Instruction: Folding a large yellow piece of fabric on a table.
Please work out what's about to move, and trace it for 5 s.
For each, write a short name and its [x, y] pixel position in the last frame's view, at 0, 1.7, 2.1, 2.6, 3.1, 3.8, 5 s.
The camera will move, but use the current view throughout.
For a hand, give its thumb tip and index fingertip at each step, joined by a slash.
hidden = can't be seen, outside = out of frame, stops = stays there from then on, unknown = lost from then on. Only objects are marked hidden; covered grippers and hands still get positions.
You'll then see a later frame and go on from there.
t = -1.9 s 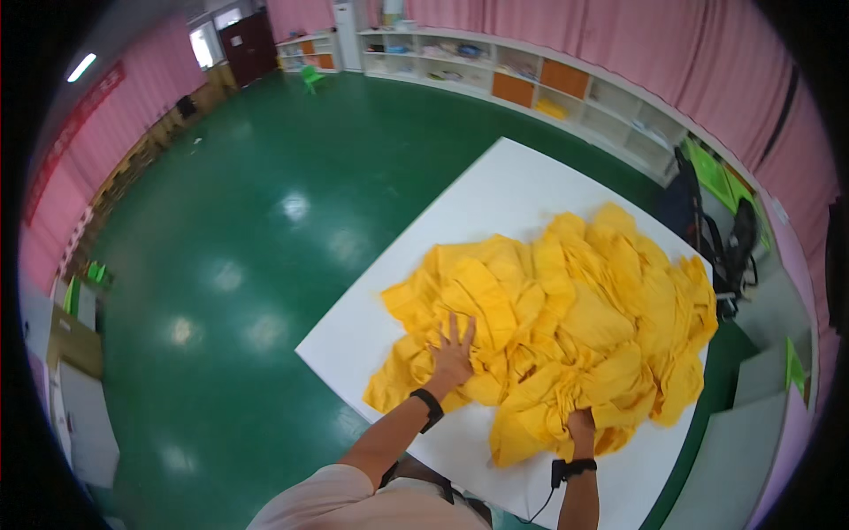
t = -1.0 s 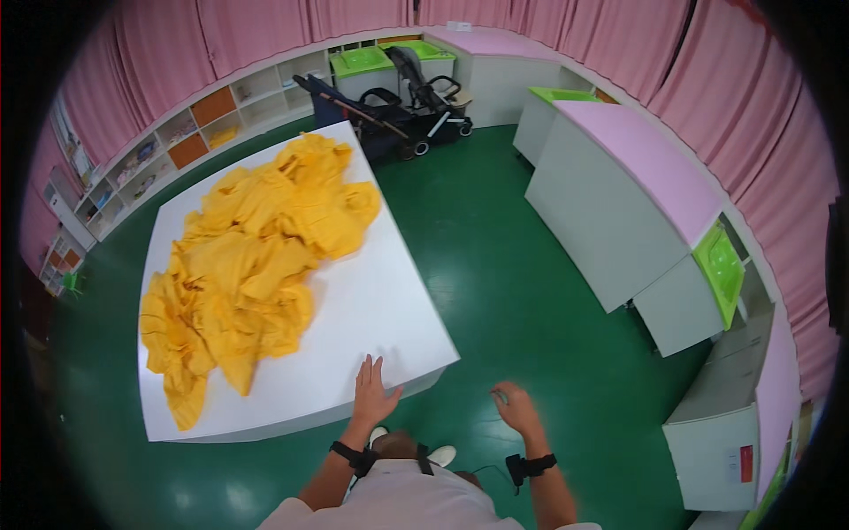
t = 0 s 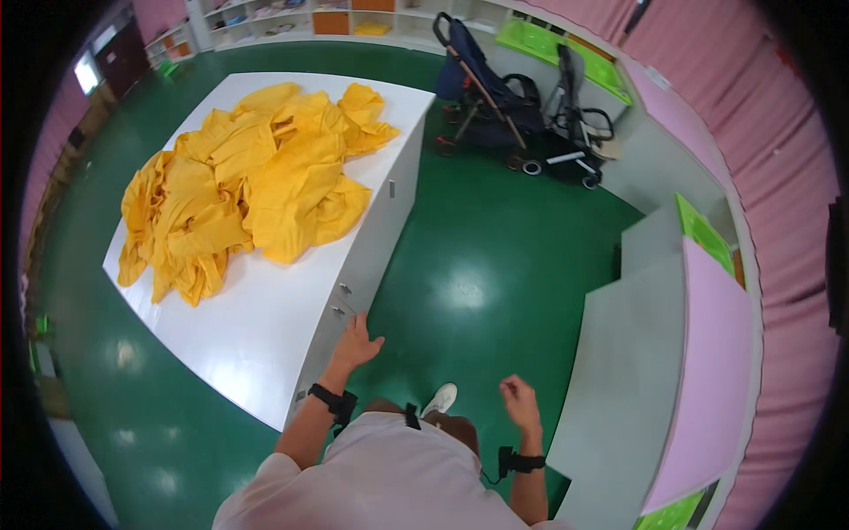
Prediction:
large yellow ruffled fabric: [312, 179] [324, 177] [361, 214] [382, 200] [386, 197] [383, 236] [466, 283]
left hand: [380, 337]/[361, 309] [350, 234]/[349, 240] [413, 263]/[398, 270] [385, 214]/[352, 225] [427, 199]/[414, 202] [416, 291]/[387, 305] [640, 312]/[635, 322]
right hand: [505, 384]/[506, 384] [381, 129]/[372, 123] [422, 156]/[409, 144] [436, 168]/[425, 172] [401, 153]/[388, 141] [385, 154]/[380, 161] [226, 205]/[230, 211]

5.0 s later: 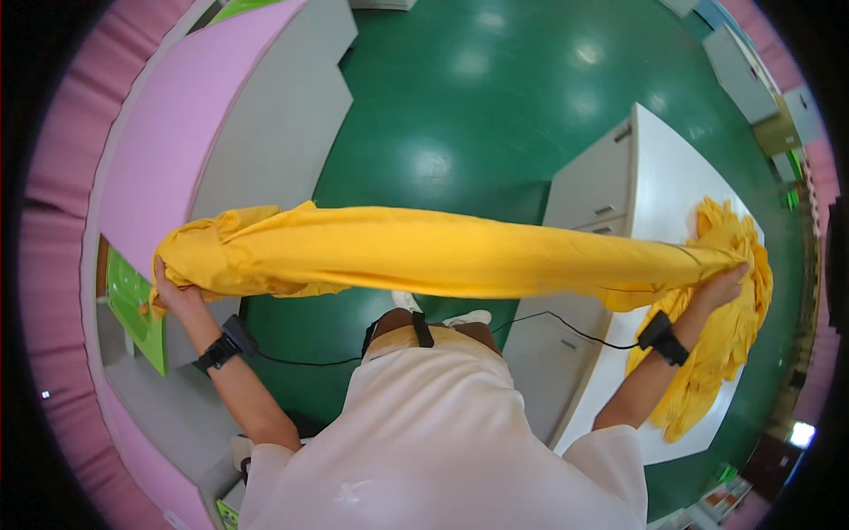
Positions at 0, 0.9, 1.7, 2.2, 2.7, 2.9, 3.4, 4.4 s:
large yellow ruffled fabric: [431, 254] [380, 218] [153, 140] [196, 122] [208, 118] [212, 127] [213, 128] [181, 137]
left hand: [159, 252]/[167, 243] [135, 357]/[140, 359] [124, 485]/[120, 472] unknown
right hand: [743, 258]/[727, 266] [725, 103]/[714, 108] outside unknown

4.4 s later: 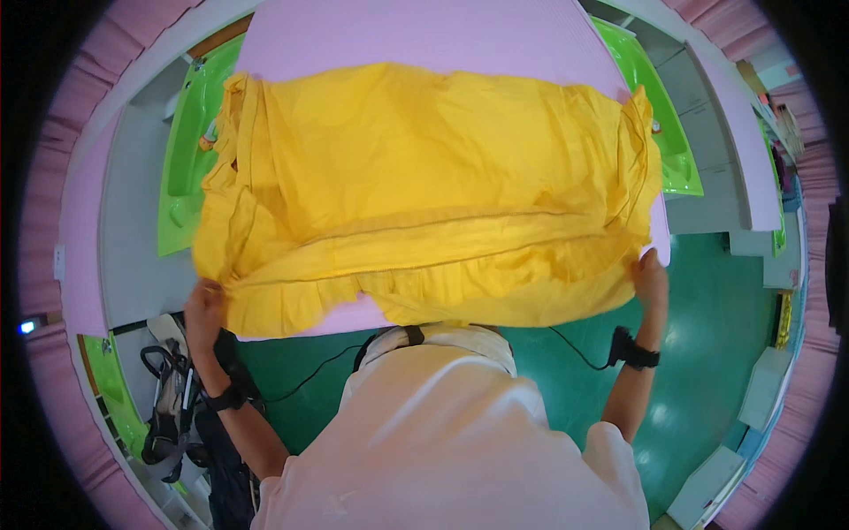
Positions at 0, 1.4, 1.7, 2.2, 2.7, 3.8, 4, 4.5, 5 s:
large yellow ruffled fabric: [424, 199] [458, 163] [489, 119] [462, 91] [443, 145] [398, 173] [392, 179] [394, 181] [428, 165]
left hand: [213, 289]/[211, 284] [218, 214]/[215, 210] [188, 110]/[189, 109] [264, 41]/[258, 16] [280, 252]/[254, 246] [263, 316]/[271, 312] [259, 319]/[268, 313] [234, 320]/[234, 316] [260, 311]/[248, 315]
right hand: [635, 254]/[644, 252] [637, 189]/[635, 174] [667, 109]/[662, 100] [599, 73]/[606, 52] [619, 238]/[626, 238] [565, 252]/[575, 246] [583, 259]/[583, 271] [579, 258]/[576, 269] [594, 267]/[589, 274]

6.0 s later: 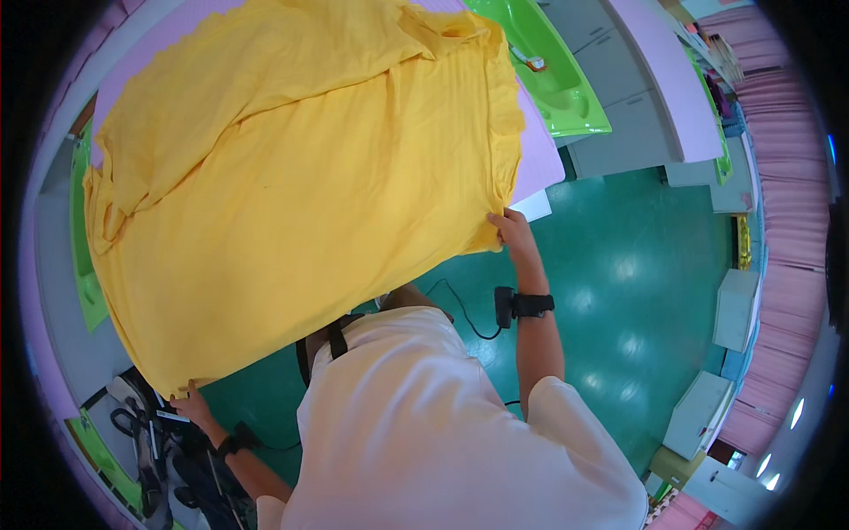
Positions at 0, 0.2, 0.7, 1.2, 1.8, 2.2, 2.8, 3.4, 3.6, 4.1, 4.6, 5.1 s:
large yellow ruffled fabric: [305, 185] [319, 183] [328, 173] [326, 179] [327, 180] [331, 175] [336, 178] [288, 200] [284, 204] [262, 218] [226, 230] [209, 255]
left hand: [188, 378]/[169, 390] [196, 366]/[178, 376] [245, 346]/[220, 344] [245, 346]/[242, 343] [296, 284]/[293, 281] [238, 345]/[225, 343] [183, 365]/[170, 366] [199, 366]/[185, 369] [199, 361]/[187, 364] [171, 372]/[169, 375] [154, 341]/[153, 340] [178, 393]/[186, 396]
right hand: [490, 208]/[496, 210] [530, 169]/[527, 165] [532, 54]/[545, 49] [495, 184]/[504, 185] [553, 71]/[564, 75] [532, 155]/[540, 156] [560, 163]/[564, 171] [573, 156]/[578, 158] [571, 152]/[578, 151] [552, 169]/[559, 161] [474, 190]/[481, 216] [453, 196]/[456, 214]

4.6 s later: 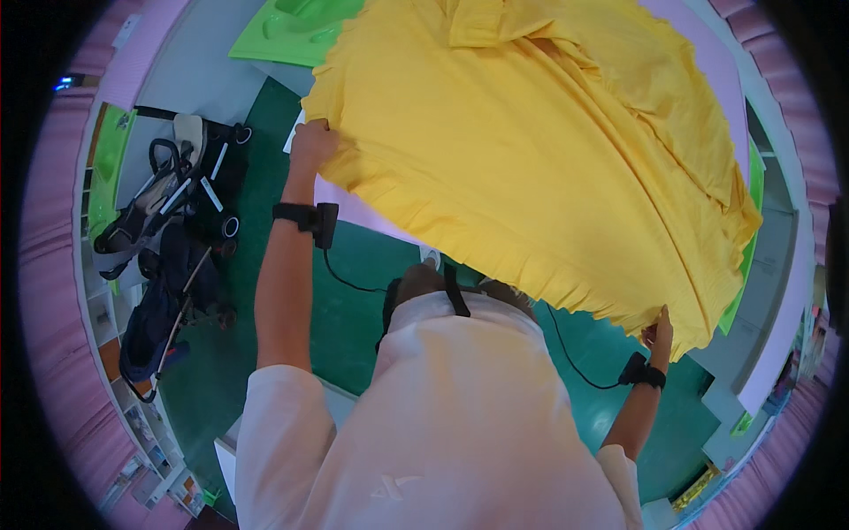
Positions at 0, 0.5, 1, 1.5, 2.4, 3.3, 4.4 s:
large yellow ruffled fabric: [537, 146] [507, 143] [518, 147] [536, 146] [577, 163] [619, 170] [641, 173]
pink table mat: [716, 73] [716, 73] [716, 73] [716, 73] [716, 73] [716, 73] [558, 99]
left hand: [334, 129]/[327, 126] [304, 196]/[306, 206] [311, 207]/[303, 198] [323, 169]/[312, 166] [447, 300]/[446, 300] [457, 146]/[457, 133] [451, 130]/[440, 122]
right hand: [666, 304]/[652, 321] [663, 298]/[653, 309] [651, 320]/[648, 324] [628, 293]/[637, 300] [692, 260]/[688, 248] [590, 317]/[584, 308] [622, 320]/[645, 327]

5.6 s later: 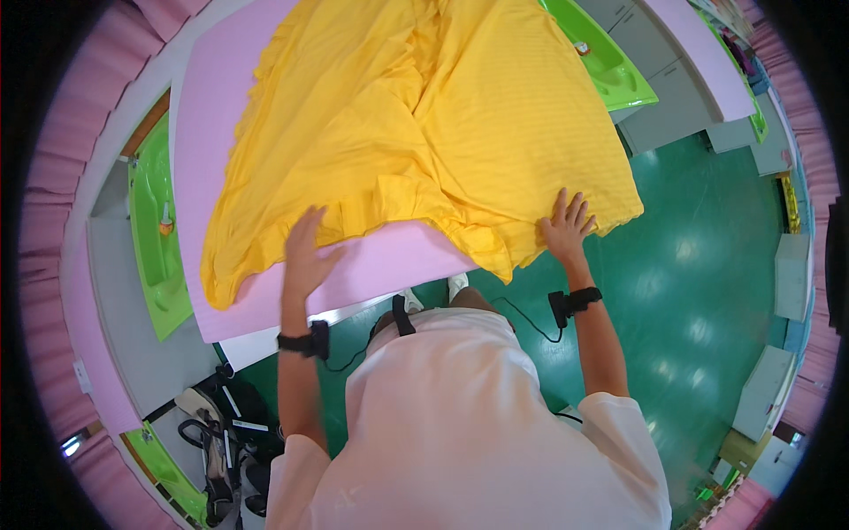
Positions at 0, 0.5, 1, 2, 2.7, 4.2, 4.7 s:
large yellow ruffled fabric: [424, 132] [415, 143] [402, 164] [382, 169] [423, 170] [405, 186] [407, 195]
left hand: [335, 243]/[318, 210] [327, 271]/[320, 268] [349, 343]/[343, 337] [245, 301]/[240, 303] [282, 324]/[272, 321] [263, 378]/[261, 378] [283, 384]/[285, 373]
right hand: [544, 216]/[560, 189] [459, 278]/[456, 273] [461, 279]/[452, 271] [503, 240]/[499, 243] [586, 227]/[586, 233] [557, 245]/[555, 244] [534, 255]/[519, 270]

